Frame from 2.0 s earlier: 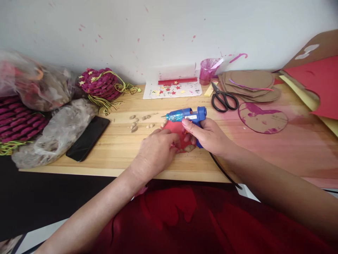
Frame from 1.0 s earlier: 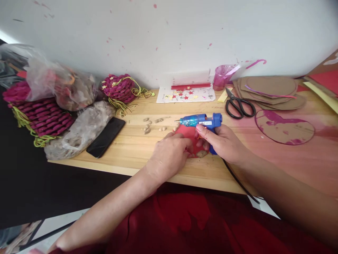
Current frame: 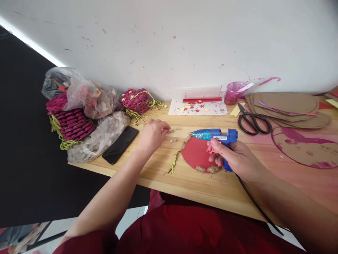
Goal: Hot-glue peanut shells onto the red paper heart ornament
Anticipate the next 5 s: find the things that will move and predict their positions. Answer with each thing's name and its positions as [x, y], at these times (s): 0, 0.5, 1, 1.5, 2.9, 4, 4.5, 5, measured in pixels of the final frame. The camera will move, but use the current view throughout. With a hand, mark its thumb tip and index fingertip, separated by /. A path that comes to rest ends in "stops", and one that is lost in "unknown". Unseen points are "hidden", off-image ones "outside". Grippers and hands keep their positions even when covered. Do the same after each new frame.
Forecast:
blue hot glue gun: [217, 137] [216, 137] [218, 136] [220, 147] [219, 149] [218, 147] [216, 150] [215, 152]
peanut shell: [170, 131] [170, 131] [175, 139] [179, 150] [178, 150] [178, 149] [174, 146] [173, 144]
left hand: [165, 130]/[169, 130] [167, 131]/[170, 132] [175, 139]/[171, 140] [178, 150]/[175, 152] [178, 151]/[176, 151] [177, 150]/[176, 148] [173, 146]/[171, 147] [173, 145]/[169, 146]
right hand: [210, 139]/[210, 152] [210, 139]/[209, 152] [212, 139]/[210, 151] [214, 154]/[211, 166] [211, 157]/[211, 167] [210, 156]/[209, 165] [209, 158]/[210, 168] [207, 163]/[210, 175]

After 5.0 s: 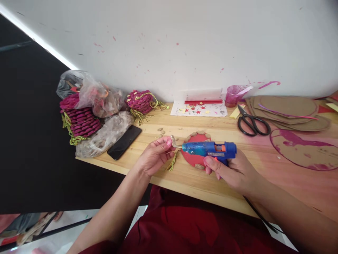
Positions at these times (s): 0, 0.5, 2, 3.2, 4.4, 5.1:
blue hot glue gun: [212, 150] [211, 150] [215, 137] [214, 138] stops
peanut shell: [173, 141] [174, 141] [190, 160] [192, 163] [191, 163] hidden
left hand: [173, 142]/[170, 143] [173, 142]/[170, 143] [186, 156]/[190, 158] [188, 159]/[192, 162] [179, 175]/[193, 162] [180, 175]/[193, 164]
right hand: [204, 159]/[207, 170] [203, 159]/[208, 171] [206, 140]/[206, 150] [204, 142]/[207, 153] stops

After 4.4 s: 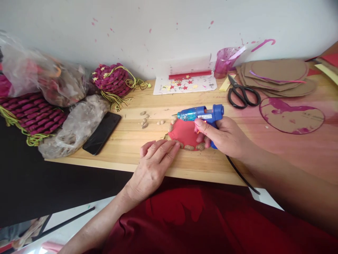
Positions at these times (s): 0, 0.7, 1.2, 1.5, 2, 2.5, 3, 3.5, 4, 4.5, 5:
blue hot glue gun: [202, 115] [202, 115] [202, 115] [203, 116] [204, 115] [204, 114] [205, 114] [209, 110] [212, 106] stops
peanut shell: [144, 121] [144, 121] [144, 121] [144, 121] [144, 121] [144, 121] [144, 121] [144, 121] [144, 123] [171, 136] [175, 139]
left hand: [168, 160]/[182, 145] [170, 159]/[182, 146] [171, 160]/[182, 145] [171, 159]/[182, 145] [172, 159]/[182, 145] [174, 159]/[183, 144] [138, 121]/[142, 120] [136, 122]/[143, 120] [141, 121]/[144, 123] [166, 134]/[167, 136] [172, 139]/[175, 139]
right hand: [192, 120]/[196, 132] [193, 121]/[195, 132] [192, 120]/[195, 133] [192, 121]/[196, 133] [194, 121]/[196, 133] [194, 119]/[197, 132] [195, 119]/[197, 132] [197, 118]/[198, 126] [199, 111]/[199, 121] [200, 111]/[201, 124] [199, 112]/[202, 125]

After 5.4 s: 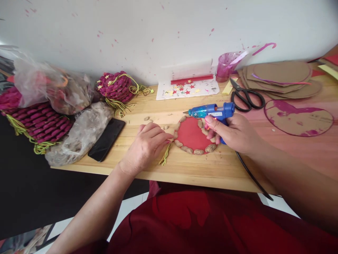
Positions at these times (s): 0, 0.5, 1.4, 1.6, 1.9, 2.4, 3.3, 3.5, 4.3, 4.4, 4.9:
blue hot glue gun: [214, 112] [214, 112] [214, 113] [216, 111] [223, 104] [225, 110] [216, 128] stops
peanut shell: [178, 143] [179, 145] [181, 145] [181, 145] [190, 148] [176, 135] [168, 132] stops
left hand: [170, 140]/[173, 138] [176, 142]/[180, 142] [180, 144]/[179, 145] [180, 143]/[181, 144] [186, 147]/[187, 148] [178, 137]/[173, 139] [168, 135]/[167, 140] [168, 135]/[166, 140] [167, 136]/[165, 140] stops
right hand: [204, 117]/[207, 130] [204, 117]/[207, 129] [205, 119]/[205, 130] [207, 116]/[206, 128] [214, 109]/[212, 123] [216, 117]/[209, 131] [208, 139]/[212, 153] [206, 141]/[211, 153] [206, 137]/[210, 151] [206, 137]/[210, 151] [206, 137]/[207, 149]

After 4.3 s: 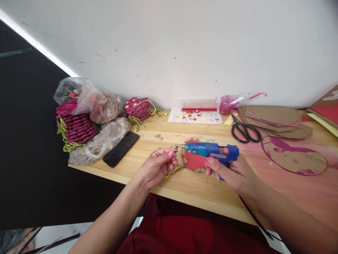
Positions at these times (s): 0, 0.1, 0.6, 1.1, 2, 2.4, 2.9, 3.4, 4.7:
blue hot glue gun: [214, 151] [214, 151] [213, 151] [212, 155] [211, 156] [211, 156] [211, 156] [211, 155] [216, 140]
peanut shell: [175, 150] [175, 150] [175, 150] [172, 147] [173, 146] [173, 147] [172, 147] [172, 148] [193, 167]
left hand: [176, 153]/[172, 156] [176, 153]/[172, 157] [174, 153]/[172, 157] [171, 150]/[168, 154] [172, 150]/[169, 153] [172, 151]/[168, 155] [172, 151]/[169, 154] [172, 151]/[169, 154] [187, 167]/[193, 167]
right hand: [206, 158]/[209, 171] [206, 158]/[209, 171] [206, 158]/[207, 169] [205, 164]/[205, 174] [203, 165]/[204, 174] [203, 164]/[206, 174] [203, 163]/[207, 175] [204, 163]/[207, 174] [208, 143]/[208, 154]

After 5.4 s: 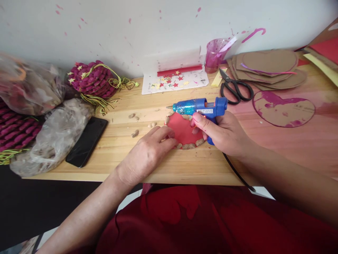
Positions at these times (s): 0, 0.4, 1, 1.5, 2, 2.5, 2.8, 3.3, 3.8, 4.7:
left hand: [173, 147]/[180, 146] [172, 146]/[180, 146] [176, 143]/[180, 144] [176, 142]/[180, 144] [176, 143]/[179, 145] [173, 142]/[178, 142] [176, 143]/[178, 145] [175, 142]/[179, 146] [173, 141]/[179, 142] [169, 160]/[186, 148]

